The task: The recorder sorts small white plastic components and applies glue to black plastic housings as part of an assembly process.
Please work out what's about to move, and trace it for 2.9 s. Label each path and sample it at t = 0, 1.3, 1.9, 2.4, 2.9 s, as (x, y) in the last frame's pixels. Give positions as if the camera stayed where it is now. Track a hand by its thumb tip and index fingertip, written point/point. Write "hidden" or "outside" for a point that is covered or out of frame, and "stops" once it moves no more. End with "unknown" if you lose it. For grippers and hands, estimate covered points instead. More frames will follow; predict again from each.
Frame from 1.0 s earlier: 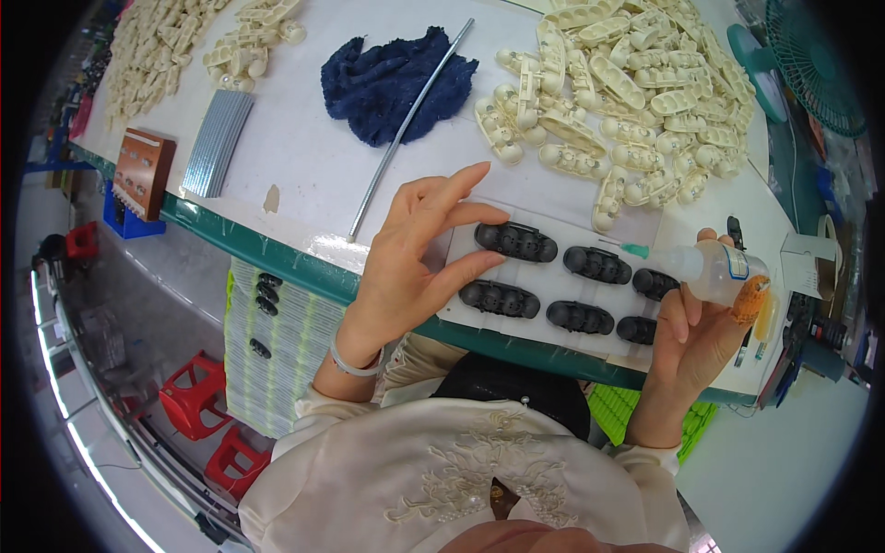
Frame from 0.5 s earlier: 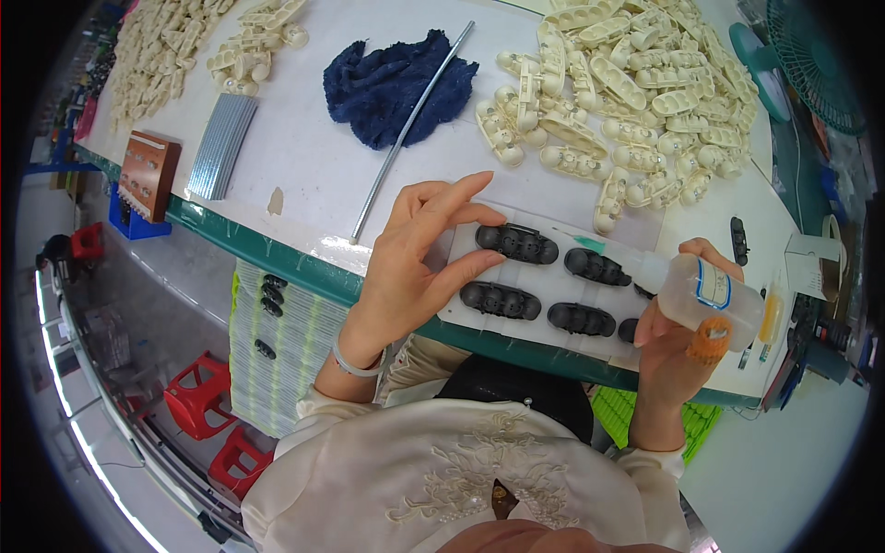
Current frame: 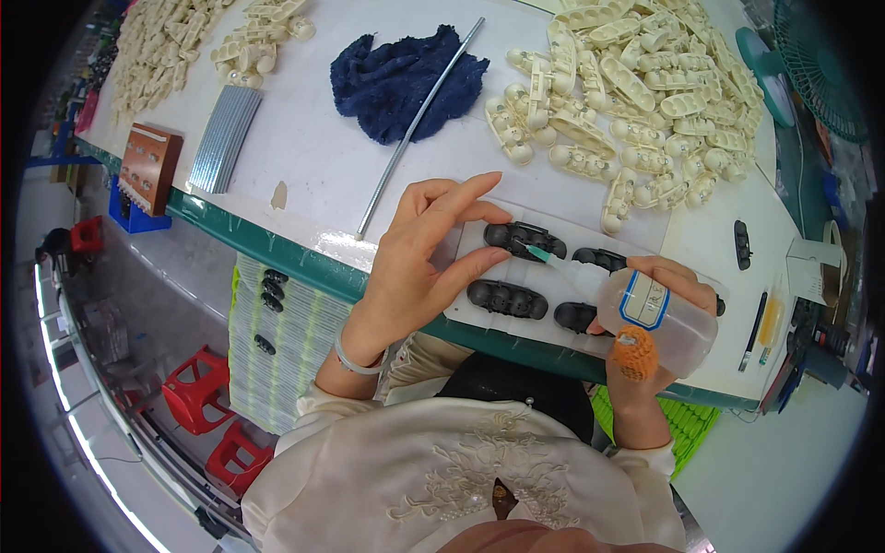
translucent glue bottle with green needle tip: (650, 318) (674, 327) (666, 345) (690, 358) (686, 361)
left hand: (497, 261)/(495, 178) (497, 263)/(497, 182) (494, 258)/(500, 181) (494, 260)/(503, 183) (485, 256)/(477, 176)
right hand: (594, 329)/(662, 269) (632, 319)/(669, 276) (614, 330)/(674, 308) (651, 332)/(692, 316) (644, 338)/(695, 331)

